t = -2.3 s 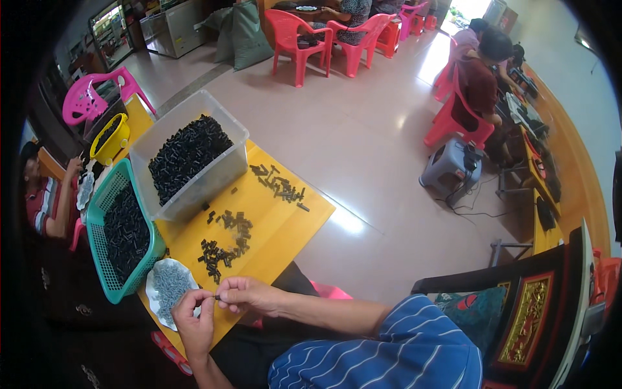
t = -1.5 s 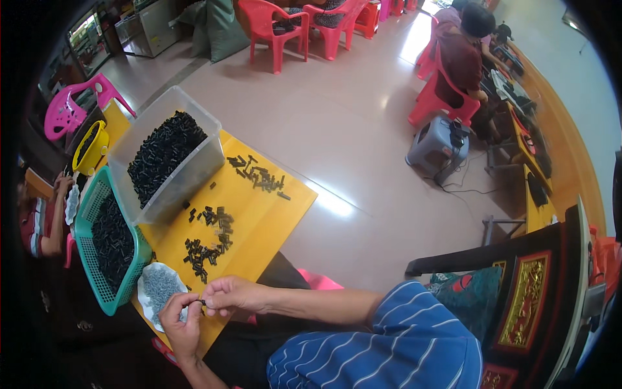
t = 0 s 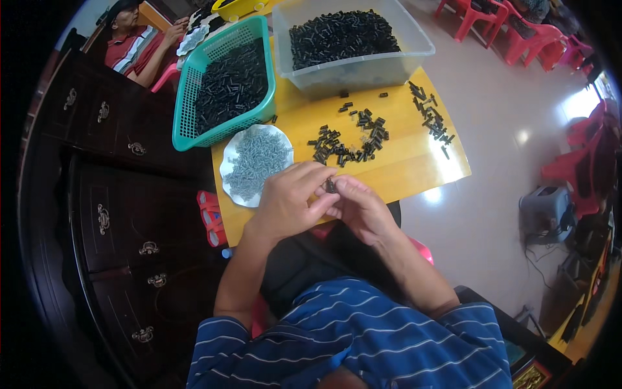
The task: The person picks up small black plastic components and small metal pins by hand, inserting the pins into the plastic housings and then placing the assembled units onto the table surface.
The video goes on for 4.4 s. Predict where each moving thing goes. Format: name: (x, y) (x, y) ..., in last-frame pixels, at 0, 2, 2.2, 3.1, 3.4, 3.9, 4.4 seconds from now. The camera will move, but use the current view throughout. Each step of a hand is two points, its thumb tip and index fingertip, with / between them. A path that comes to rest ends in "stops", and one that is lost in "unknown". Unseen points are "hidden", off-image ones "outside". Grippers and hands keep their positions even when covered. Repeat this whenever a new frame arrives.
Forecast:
left hand: (331, 195)/(332, 168) (331, 198)/(333, 170) (333, 195)/(332, 178) (330, 195)/(329, 182) (330, 204)/(331, 185) (239, 110)/(239, 93) (331, 114)/(331, 110)
right hand: (342, 179)/(329, 183) (340, 182)/(323, 187) (343, 180)/(325, 184) (341, 180)/(325, 183) (337, 186)/(325, 195) (321, 201)/(318, 209) (321, 198)/(319, 204)

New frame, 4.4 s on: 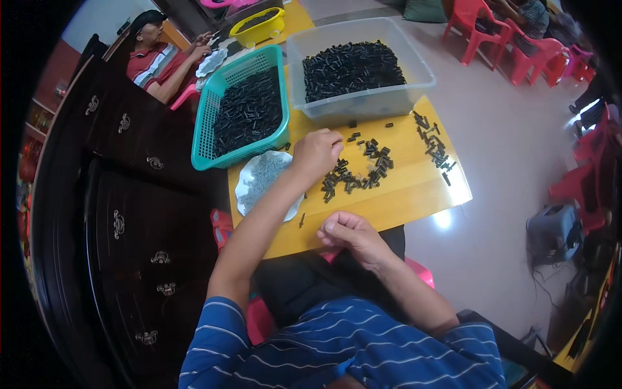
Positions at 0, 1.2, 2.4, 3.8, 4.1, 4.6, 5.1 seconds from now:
left hand: (339, 144)/(340, 140) (359, 147)/(359, 144) (340, 211)/(344, 200) (337, 229)/(337, 224) (337, 228)/(337, 223) (338, 229)/(338, 224) (336, 223)/(336, 217)
right hand: (328, 221)/(326, 227) (328, 220)/(326, 225) (349, 200)/(344, 203) (393, 174)/(391, 168) (393, 175)/(391, 169) (390, 173)/(391, 167) (381, 181)/(376, 169)

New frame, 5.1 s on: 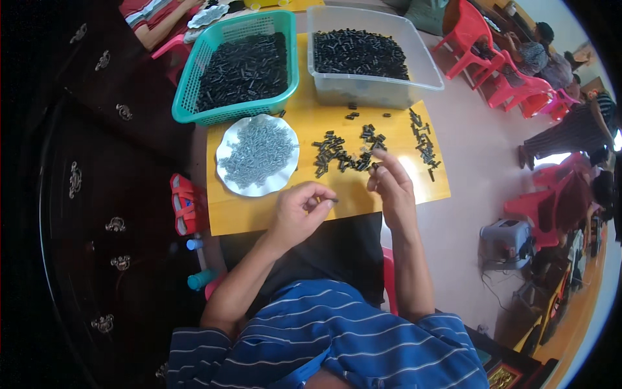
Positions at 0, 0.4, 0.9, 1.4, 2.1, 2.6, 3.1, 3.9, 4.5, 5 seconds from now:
black plastic housing: (373, 167) (347, 182) (346, 183) (343, 180) (336, 184) (342, 181) (336, 182) (320, 184) hidden hidden
thin dark pin: (332, 200) (342, 197) hidden hidden hidden hidden (318, 189) (311, 181) hidden hidden
left hand: (328, 200)/(329, 194) (337, 196)/(341, 189) (344, 198)/(350, 187) (339, 182)/(346, 166) (335, 189)/(337, 166) (344, 200)/(346, 192) (318, 191)/(320, 183) (311, 179)/(311, 176) (311, 188)/(317, 180) (321, 204)/(325, 172)
right hand: (378, 166)/(374, 153) (355, 179)/(346, 174) (357, 177)/(348, 175) (354, 176)/(340, 175) (350, 176)/(330, 173) (352, 175)/(334, 175) (349, 177)/(340, 178) (329, 182)/(325, 181) (322, 191)/(316, 190) (326, 185)/(314, 191)

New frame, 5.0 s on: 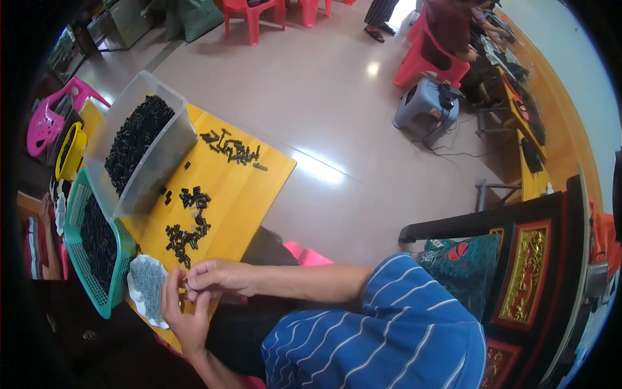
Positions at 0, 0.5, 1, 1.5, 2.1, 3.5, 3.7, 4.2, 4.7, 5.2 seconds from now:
left hand: (203, 289)/(180, 269) (208, 280)/(193, 268) (208, 279)/(196, 270) (211, 283)/(194, 270) (146, 279)/(143, 272) (186, 302)/(177, 300) (185, 304)/(176, 301) (179, 277)/(174, 267) (180, 268)/(175, 263) (195, 292)/(191, 291)
right hand: (189, 277)/(191, 285) (202, 260)/(197, 277) (204, 263)/(198, 282) (204, 271)/(202, 285) (208, 292)/(219, 301) (211, 298)/(218, 302) (210, 298)/(218, 302) (211, 297)/(218, 302) (210, 296)/(217, 300) (208, 263)/(214, 264)

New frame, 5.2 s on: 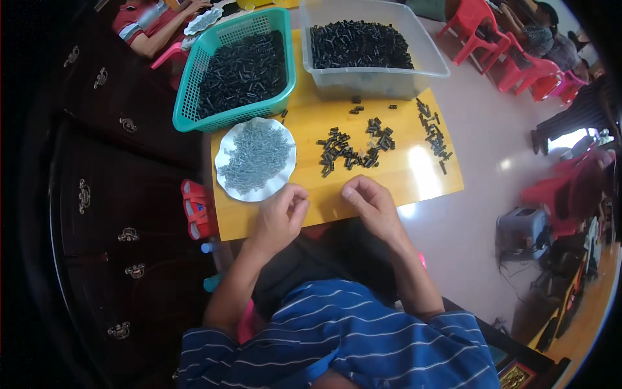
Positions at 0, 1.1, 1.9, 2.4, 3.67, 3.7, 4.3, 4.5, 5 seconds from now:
left hand: (303, 198)/(302, 194) (312, 210)/(311, 204) (315, 209)/(311, 205) (317, 210)/(315, 206) (338, 183)/(338, 178) (338, 180)/(338, 175) (344, 139)/(344, 137) (340, 137)/(341, 136) (347, 134)/(344, 133)
right hand: (345, 189)/(344, 194) (374, 157)/(376, 149) (379, 152)/(381, 147) (388, 149)/(390, 148) (398, 146)/(405, 143) (399, 146)/(406, 143) (400, 146)/(405, 137) stops

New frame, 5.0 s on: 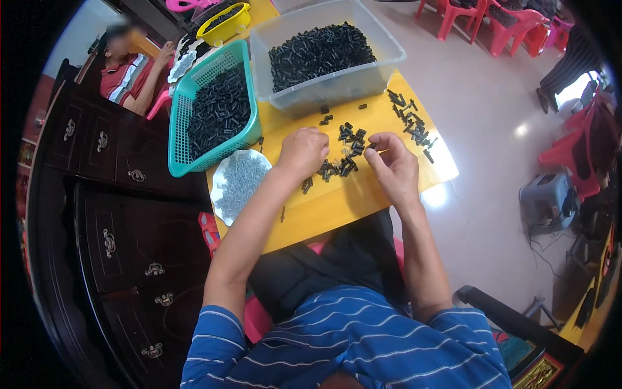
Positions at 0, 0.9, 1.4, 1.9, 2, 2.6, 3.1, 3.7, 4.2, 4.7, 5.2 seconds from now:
black plastic housing: (369, 147) (341, 162) (343, 167) (352, 158) (358, 154) (371, 144) (347, 158) (320, 181) (317, 188) (311, 188) (311, 185)
thin dark pin: (283, 214) (283, 214) (283, 214) (283, 214) (283, 214) (298, 202) (310, 193) (311, 182) (311, 189) hidden hidden
left hand: (325, 146)/(322, 145) (332, 161)/(333, 153) (326, 143)/(326, 138) (318, 123)/(317, 116) (315, 129)/(315, 123) (306, 188)/(303, 184) (306, 192)/(304, 190) (304, 184)/(304, 179) (306, 185)/(307, 184) (303, 180)/(306, 178) (310, 190)/(309, 164)
right hand: (369, 149)/(374, 139) (347, 158)/(345, 156) (349, 160)/(345, 160) (360, 153)/(355, 153) (365, 150)/(360, 149) (378, 141)/(374, 140) (353, 154)/(349, 154) (326, 177)/(322, 176) (322, 183)/(320, 183) (316, 187)/(313, 184) (320, 181)/(311, 181)

